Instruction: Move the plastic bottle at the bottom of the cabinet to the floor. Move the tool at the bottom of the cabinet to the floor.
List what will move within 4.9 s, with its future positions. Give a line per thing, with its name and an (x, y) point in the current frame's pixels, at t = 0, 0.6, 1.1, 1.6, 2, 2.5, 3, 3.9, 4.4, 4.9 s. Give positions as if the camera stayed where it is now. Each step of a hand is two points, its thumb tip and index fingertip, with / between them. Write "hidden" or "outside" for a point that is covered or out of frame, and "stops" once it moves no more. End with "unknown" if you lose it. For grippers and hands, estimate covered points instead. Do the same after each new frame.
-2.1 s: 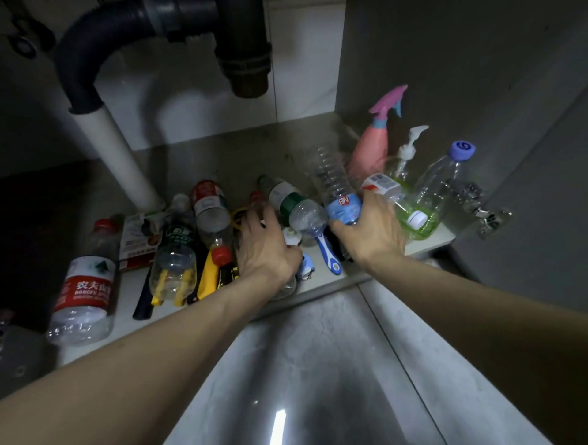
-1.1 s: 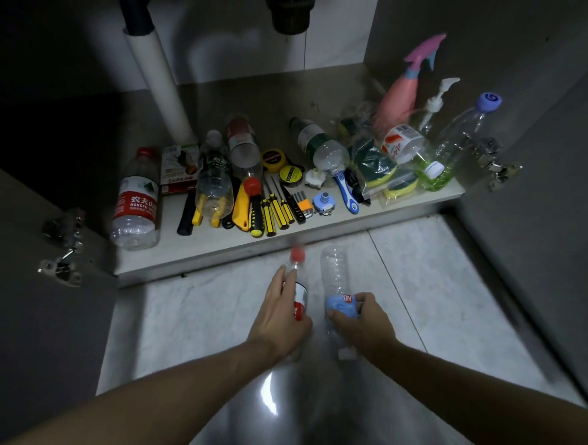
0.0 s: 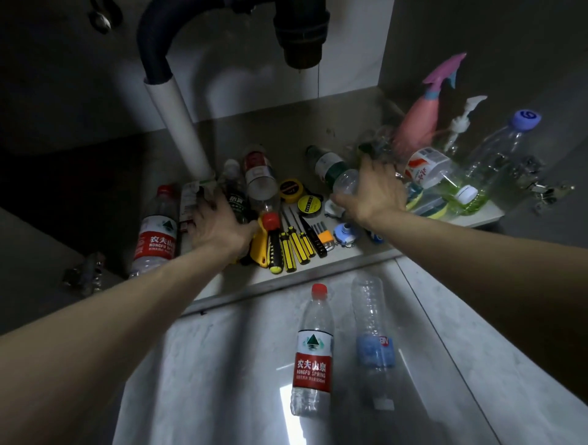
green-label bottle with white cap: (234, 197) (287, 276) (277, 341) (277, 359) (270, 367) stops
green-capped water bottle: (333, 171) (391, 243) (449, 319) (396, 344) stops
red-label water bottle: (157, 236) (157, 236) (157, 236) (157, 236) (161, 214) (176, 227) (221, 356) (237, 384) (229, 391) (229, 391)
red-label water bottle: (261, 182) (261, 182) (261, 182) (261, 182) (259, 182) (273, 181) (314, 337) outside stops
left hand: (257, 222)/(218, 187) (305, 331)/(269, 270) (293, 395)/(262, 339) (271, 352)/(266, 330) (176, 236)/(139, 210) (201, 269)/(150, 235) (237, 404)/(200, 356) (234, 418)/(209, 373) (197, 306)/(201, 310) (196, 209)/(185, 209)
right hand: (337, 193)/(364, 161) (463, 244)/(440, 254) (484, 334)/(489, 344) (436, 315)/(434, 311) (275, 209)/(298, 187) (296, 202)/(310, 211) (389, 372)/(382, 363) outside/(379, 441) (313, 294)/(302, 290) (264, 225)/(274, 222)

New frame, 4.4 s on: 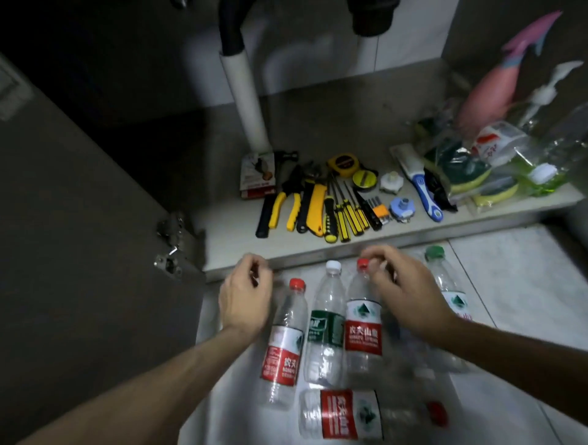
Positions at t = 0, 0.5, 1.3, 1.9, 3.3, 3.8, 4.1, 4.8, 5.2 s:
red and white blister package: (258, 173) (259, 170) (244, 195) (382, 273) (483, 412) stops
yellow utility knife: (316, 208) (316, 208) (317, 214) (457, 284) (520, 366) stops
black-handled claw hammer: (271, 196) (271, 196) (271, 196) (271, 196) (271, 196) (271, 196) (268, 190) (266, 188) (272, 183)
yellow-handled pliers: (288, 201) (288, 201) (288, 201) (288, 201) (288, 201) (288, 201) (287, 203) (302, 190) (365, 253)
left hand: (262, 265)/(266, 269) (258, 180)/(247, 180) (229, 194)/(227, 188) (375, 268)/(377, 263) (328, 226)/(335, 225) (271, 211)/(256, 210) (270, 214)/(260, 212) (256, 213)/(248, 208) (276, 196)/(276, 209)
right hand: (373, 262)/(361, 258) (323, 197)/(332, 195) (302, 194)/(328, 195) (443, 286)/(448, 301) (510, 278)/(497, 265) (325, 205)/(318, 202) (286, 195)/(304, 198) (284, 175)/(290, 181) (329, 237)/(336, 246)

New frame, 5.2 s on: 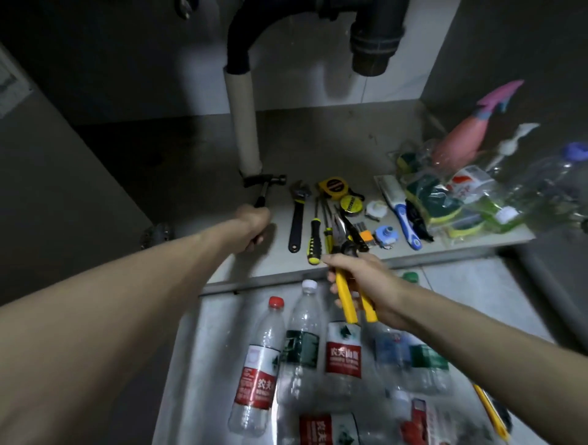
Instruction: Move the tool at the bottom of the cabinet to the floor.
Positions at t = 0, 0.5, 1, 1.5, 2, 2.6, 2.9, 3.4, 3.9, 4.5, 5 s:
black-handled claw hammer: (261, 200) (324, 207) outside outside outside stops
yellow-handled pliers: (350, 275) outside outside outside outside outside stops
adjustable wrench: (298, 216) (298, 216) (298, 216) (298, 216) (298, 216) (298, 216) (298, 216) (298, 216) (292, 210) (321, 179) (388, 397)
large black and yellow screwdriver: (315, 236) (315, 236) (315, 236) (315, 236) (315, 236) (315, 236) (315, 236) (315, 236) (307, 224) (418, 301) outside
left hand: (265, 213)/(264, 226) (337, 218)/(322, 246) outside outside outside outside (331, 398)/(319, 408) (296, 238)/(285, 233) (301, 223)/(282, 212) (315, 195)/(310, 213) (370, 403)/outside
right hand: (320, 259)/(324, 268) outside outside outside outside outside (430, 400)/(425, 388) (332, 248)/(336, 254) (297, 231)/(319, 240) (395, 310)/(404, 323) outside

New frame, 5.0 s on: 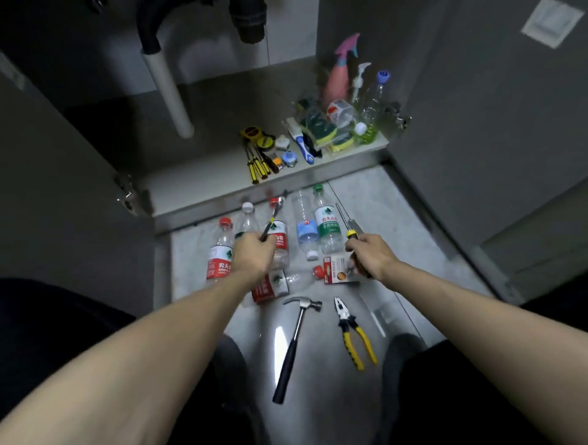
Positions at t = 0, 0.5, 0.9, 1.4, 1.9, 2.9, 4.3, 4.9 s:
adjustable wrench: (272, 220) (265, 325) (253, 329) (258, 320) (263, 336) stops
large black and yellow screwdriver: (352, 238) (380, 303) (394, 291) (388, 280) (381, 269) stops
long thin yellow screwdriver: (252, 168) (252, 168) (252, 168) (252, 168) (252, 168) (211, 165) (313, 252) (304, 239)
thin yellow screwdriver: (260, 165) (260, 165) (260, 165) (260, 165) (260, 165) (254, 159) (415, 212) (375, 210)
left hand: (272, 236)/(267, 255) (265, 342)/(260, 354) (259, 351)/(253, 345) (265, 333)/(257, 328) (268, 246)/(261, 256) (214, 173)/(207, 177) (306, 264)/(306, 270) (299, 247)/(301, 250)
right hand: (348, 247)/(351, 249) (387, 313)/(391, 312) (392, 299)/(397, 304) (378, 280)/(387, 288) (366, 229)/(365, 227) (252, 162)/(263, 158) (407, 212)/(424, 221) (369, 217)/(375, 220)

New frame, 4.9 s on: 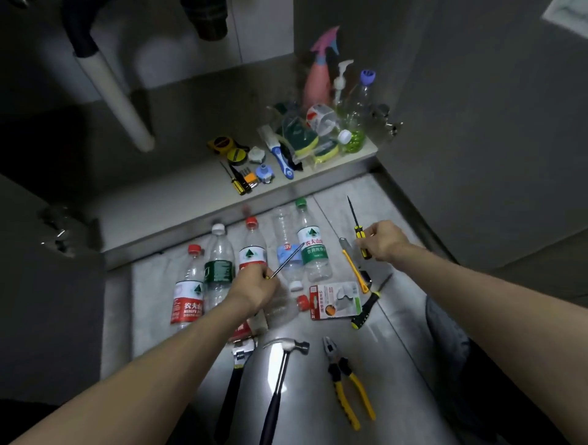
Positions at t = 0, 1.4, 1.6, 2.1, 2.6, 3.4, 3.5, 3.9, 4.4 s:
long thin yellow screwdriver: (278, 270) (182, 288) stops
thin yellow screwdriver: (360, 234) (329, 257) stops
short thin yellow screwdriver: (235, 182) (235, 182) (235, 182) (227, 186) (197, 193) (187, 184) (214, 200) (214, 330) (156, 279)
black tweezers: (242, 181) (242, 181) (242, 181) (242, 181) (224, 181) (273, 222) (280, 228) (333, 298) (266, 240)
left hand: (272, 281)/(274, 286) (177, 238)/(182, 241) (212, 193)/(214, 192) (229, 170)/(222, 179) (176, 187)/(175, 202) (196, 186)/(196, 195) (214, 202)/(214, 213) (214, 329)/(217, 342) (166, 286)/(170, 287)
right hand: (354, 242)/(361, 245) (323, 213)/(322, 216) (283, 166)/(281, 167) (264, 159)/(259, 160) (224, 192)/(234, 183) (272, 234)/(276, 229) (278, 241)/(283, 236) (334, 308)/(337, 321) (265, 248)/(273, 256)

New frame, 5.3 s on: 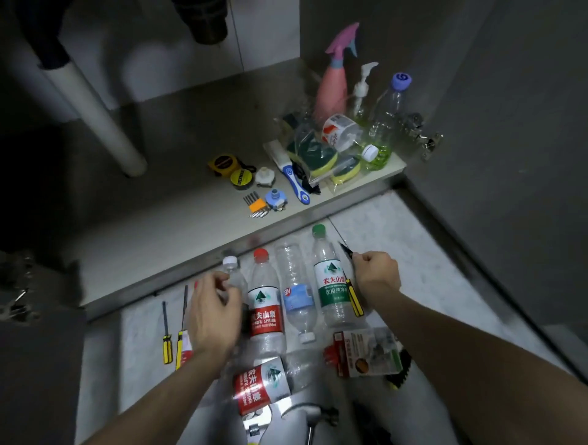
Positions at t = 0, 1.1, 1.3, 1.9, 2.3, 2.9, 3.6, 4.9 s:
yellow-labelled tape roll: (242, 178) (239, 178) (232, 183) (310, 412) outside outside stops
blue tap connector: (276, 199) (274, 196) (280, 194) (379, 403) outside outside stops
yellow tape measure: (223, 164) (223, 164) (223, 164) (223, 164) (223, 164) (223, 164) (223, 164) (250, 341)
hex key set in orange holder: (256, 205) (256, 205) (256, 205) (256, 205) (256, 205) (256, 205) (255, 204) (322, 337)
left hand: (229, 284)/(229, 283) (243, 186)/(239, 178) (242, 190)/(225, 175) (328, 419)/(307, 394) outside (250, 411)/(250, 409) (218, 192)/(213, 177) (266, 349)/(252, 314)
right hand: (358, 252)/(357, 267) (271, 203)/(274, 182) (271, 203)/(279, 182) (360, 394)/(376, 397) outside outside/(342, 428) (257, 204)/(270, 201) (317, 363)/(328, 365)

